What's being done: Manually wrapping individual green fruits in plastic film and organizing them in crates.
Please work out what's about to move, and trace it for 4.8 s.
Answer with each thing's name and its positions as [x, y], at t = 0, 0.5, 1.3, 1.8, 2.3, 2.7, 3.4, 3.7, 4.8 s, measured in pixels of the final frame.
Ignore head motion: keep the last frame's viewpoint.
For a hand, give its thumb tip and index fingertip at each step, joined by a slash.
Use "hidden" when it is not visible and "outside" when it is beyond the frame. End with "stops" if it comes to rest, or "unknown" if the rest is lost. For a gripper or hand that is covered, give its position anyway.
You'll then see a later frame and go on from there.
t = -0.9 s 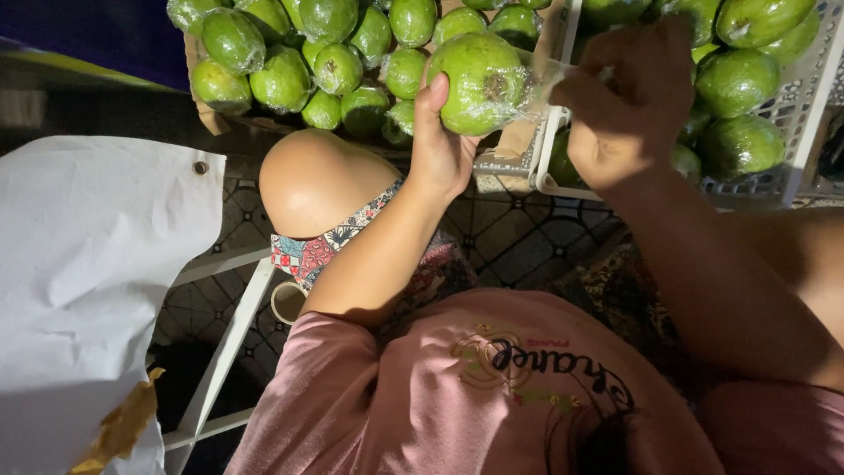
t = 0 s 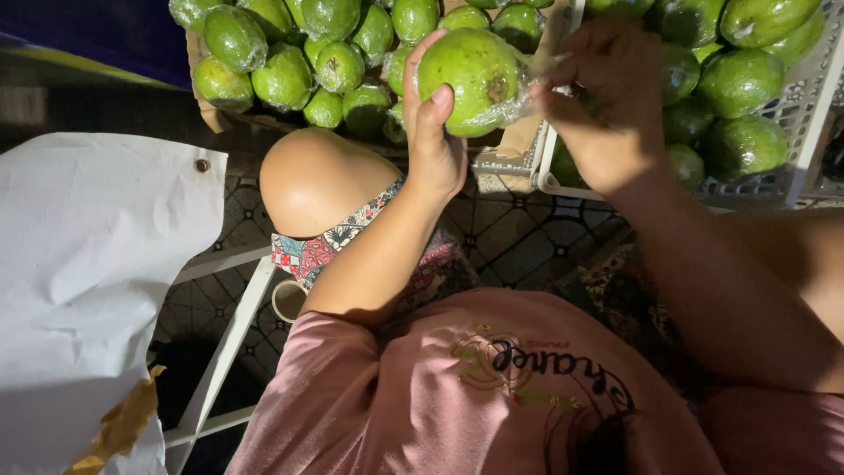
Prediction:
green avocado in plastic film: [472, 82] [480, 77] [494, 89] [528, 132] [537, 186] [504, 123] [521, 136] [514, 137] [532, 128]
left hand: [449, 98]/[443, 37] [462, 81]/[452, 40] [464, 73]/[492, 69] [508, 99]/[512, 51] [544, 168]/[550, 183] [470, 72]/[509, 77] [491, 134]/[493, 117] [482, 118]/[480, 120] [494, 106]/[498, 75]
right hand: [537, 81]/[542, 89] [542, 82]/[547, 88] [532, 89]/[542, 110] [531, 106]/[547, 120] [513, 151]/[513, 155] [472, 172]/[517, 78] [495, 178]/[543, 95] [491, 177]/[533, 101] [517, 170]/[542, 97]

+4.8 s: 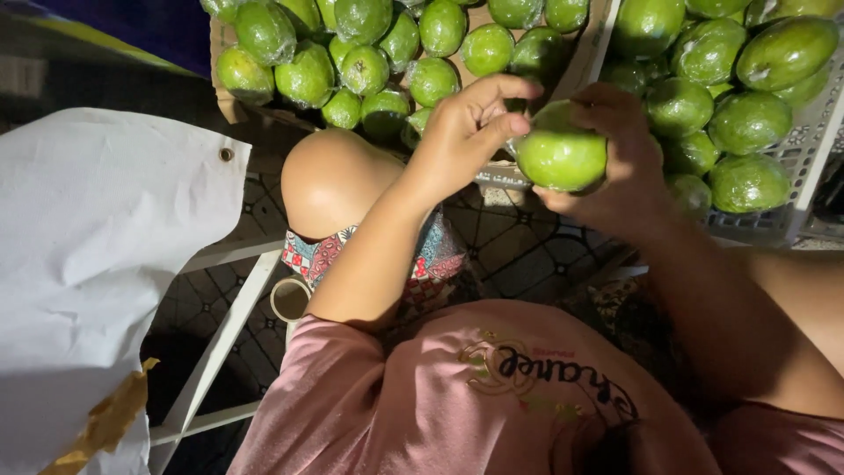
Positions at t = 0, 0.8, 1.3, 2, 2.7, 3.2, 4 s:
green avocado in plastic film: [562, 146] [601, 164] [574, 137] [582, 151] [600, 123] [590, 122] [611, 86]
left hand: [529, 122]/[534, 93] [538, 150]/[531, 151] [531, 114]/[514, 118] [553, 142]/[522, 147] [567, 151]/[569, 138] [564, 137]/[569, 92] [326, 149]/[344, 121]
right hand: [540, 185]/[576, 117] [590, 223]/[605, 113] [571, 198]/[598, 85] [601, 124]/[559, 120] [649, 77]/[576, 99] [644, 81]/[593, 90] [605, 92]/[617, 55]

